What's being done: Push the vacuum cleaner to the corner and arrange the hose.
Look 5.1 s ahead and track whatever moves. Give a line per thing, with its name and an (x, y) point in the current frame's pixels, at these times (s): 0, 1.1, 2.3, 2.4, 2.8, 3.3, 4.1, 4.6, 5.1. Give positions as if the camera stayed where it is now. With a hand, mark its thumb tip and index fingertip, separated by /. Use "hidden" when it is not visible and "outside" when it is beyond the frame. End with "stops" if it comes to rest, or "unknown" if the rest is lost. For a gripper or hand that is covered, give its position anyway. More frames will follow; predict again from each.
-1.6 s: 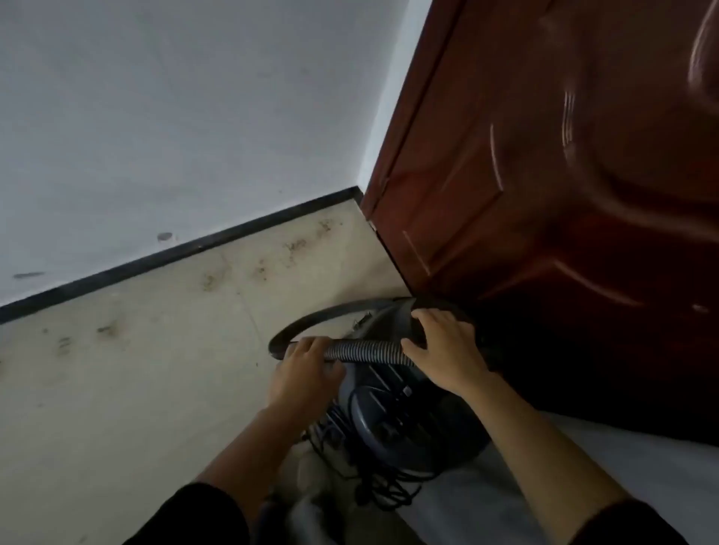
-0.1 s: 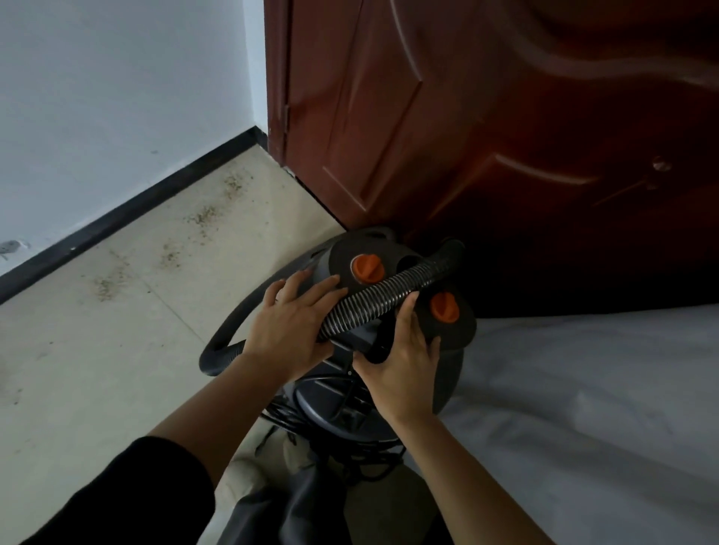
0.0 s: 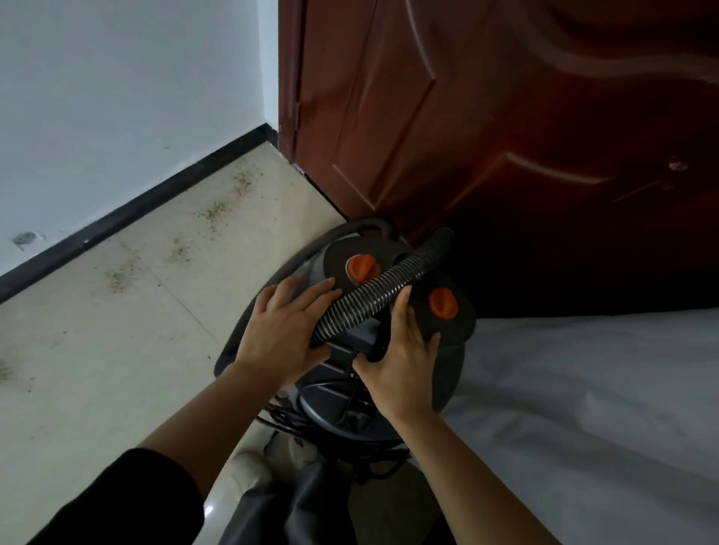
gray canister vacuum cleaner: (362, 354) (258, 382) outside outside outside outside hidden hidden hidden
ribbed vacuum hose with nozzle: (354, 307) (212, 394) outside outside outside hidden hidden hidden hidden
black power cord with plug: (343, 449) (256, 540) outside outside outside outside hidden hidden hidden
left hand: (325, 357)/(334, 292) (212, 471)/(179, 406) outside outside outside unknown
right hand: (354, 354)/(410, 285) (260, 417)/(217, 367) outside outside outside unknown

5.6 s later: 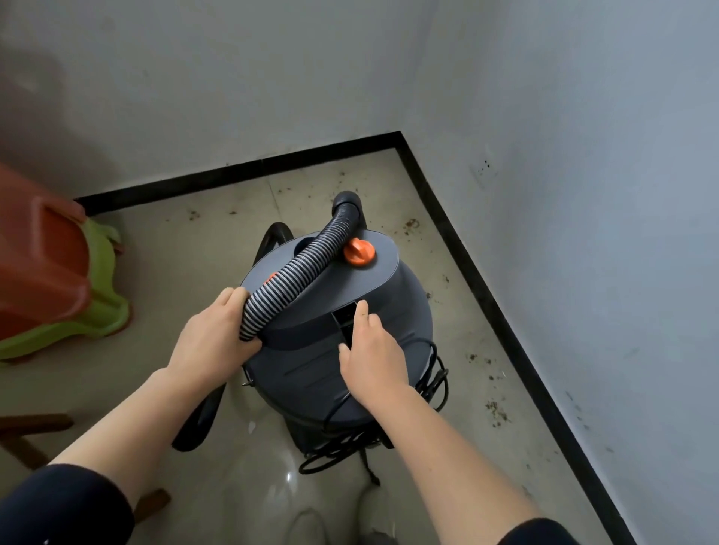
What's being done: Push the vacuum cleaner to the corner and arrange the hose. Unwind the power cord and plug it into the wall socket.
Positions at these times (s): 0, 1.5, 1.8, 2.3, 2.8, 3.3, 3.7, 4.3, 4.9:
gray canister vacuum cleaner: (337, 335) (328, 330) (316, 333) (317, 329) (313, 335) (307, 330) stops
ribbed vacuum hose with nozzle: (279, 290) (254, 336) (271, 317) (317, 333) (318, 331) (320, 308) (319, 340) stops
black power cord with plug: (421, 393) (407, 398) (400, 395) (402, 395) (422, 350) (419, 342) (421, 339) (509, 329) (656, 296)
left hand: (256, 336)/(248, 309) (277, 371)/(260, 340) (285, 364)/(280, 314) (321, 372)/(299, 317) (335, 368)/(296, 313) (344, 346)/(293, 314) (395, 359)/(372, 346) (451, 376)/(460, 384) (564, 368)/(523, 341)
right hand: (343, 336)/(365, 288) (351, 328)/(338, 278) (343, 329)/(332, 278) (359, 292)/(361, 264) (445, 307)/(435, 304) (437, 345)/(428, 338) (411, 336)/(415, 336) (548, 325)/(534, 310) outside

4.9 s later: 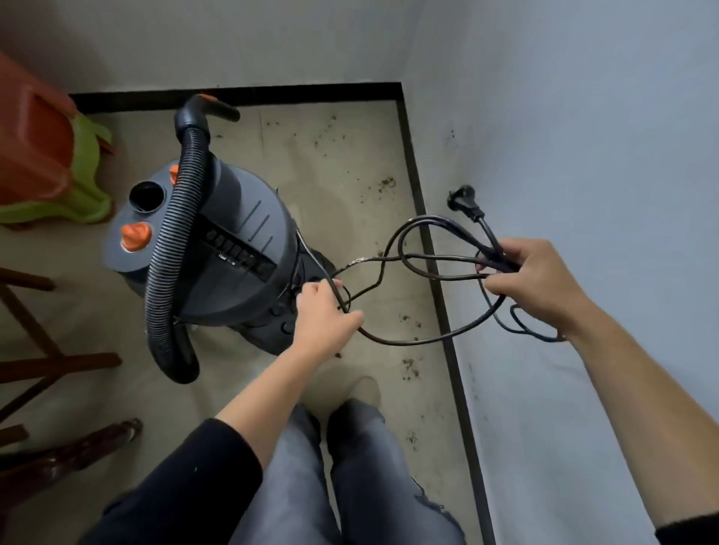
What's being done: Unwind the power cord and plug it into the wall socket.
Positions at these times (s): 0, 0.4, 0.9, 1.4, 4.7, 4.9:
black power cord with plug: (427, 270) (477, 256) (581, 228) (533, 204) hidden hidden
left hand: (355, 313)/(342, 288) (259, 322)/(268, 319) (411, 306)/(398, 292) (427, 176)/(430, 224) unknown
right hand: (487, 283)/(478, 274) (584, 265)/(563, 270) (596, 199)/(598, 177) (555, 141)/(532, 170) unknown

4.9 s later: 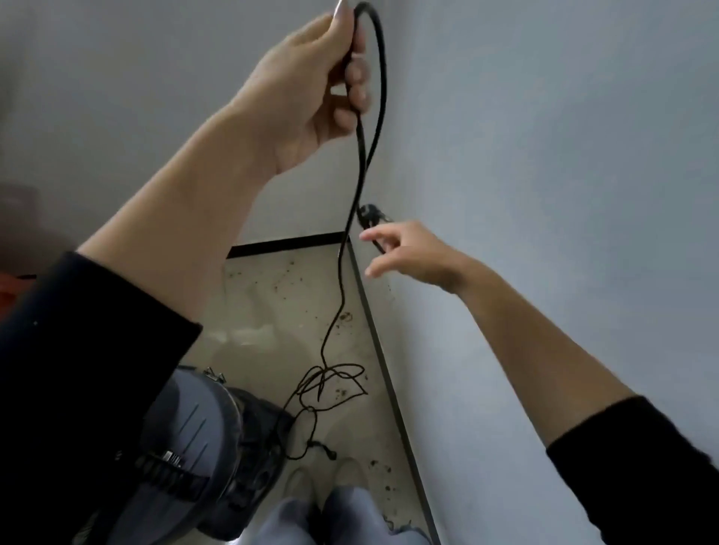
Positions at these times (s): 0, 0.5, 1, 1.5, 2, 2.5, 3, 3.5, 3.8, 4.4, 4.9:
black power cord with plug: hidden (339, 313) (303, 304) (300, 295) (293, 295) (288, 312) (299, 302) (302, 308) (306, 306) stops

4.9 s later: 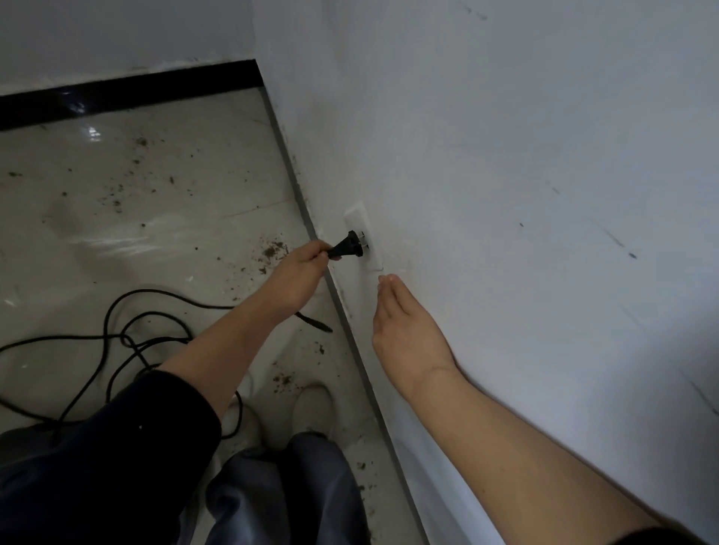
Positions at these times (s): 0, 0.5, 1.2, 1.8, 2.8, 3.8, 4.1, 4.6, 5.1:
black power cord with plug: (140, 337) (146, 336) (148, 342) (93, 366) (162, 360) outside outside outside hidden
left hand: (321, 250)/(339, 257) (328, 244)/(344, 257) (350, 235)/(352, 255) (290, 271)/(297, 271) (214, 406)/(211, 388) unknown
right hand: (378, 338)/(362, 292) (373, 338)/(358, 291) (371, 334)/(358, 292) (373, 337)/(363, 306) (209, 373)/(209, 377) outside outside outside unknown

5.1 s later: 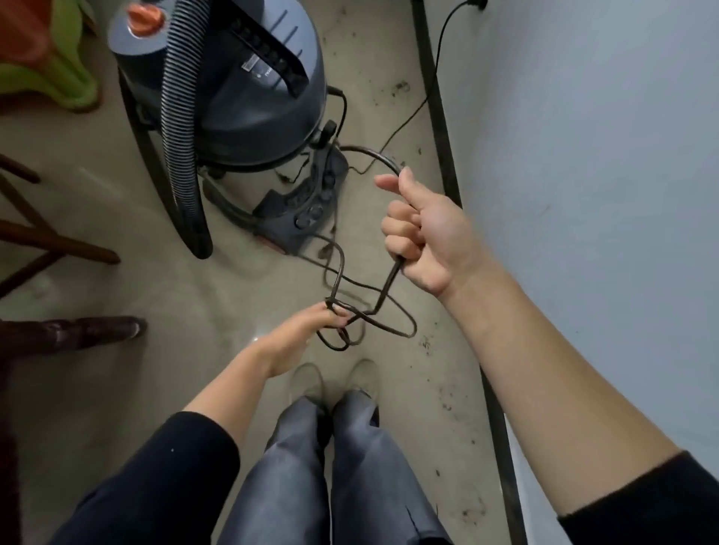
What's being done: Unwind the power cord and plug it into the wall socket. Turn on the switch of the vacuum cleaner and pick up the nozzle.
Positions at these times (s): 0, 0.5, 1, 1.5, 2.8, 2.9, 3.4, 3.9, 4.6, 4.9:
ribbed vacuum hose with nozzle: (179, 96) (179, 96) (179, 96) (179, 96) (179, 40) (139, 21) outside outside outside (231, 16)
black power cord with plug: (359, 303) (310, 363) (279, 408) (405, 52) stops
left hand: (348, 325)/(352, 318) (188, 363)/(165, 399) (158, 449)/(163, 457) (194, 237)/(204, 231) outside outside outside outside outside outside
right hand: (403, 172)/(381, 185) (495, 238)/(495, 263) (341, 364)/(342, 373) (288, 238)/(291, 234) outside outside outside outside outside outside

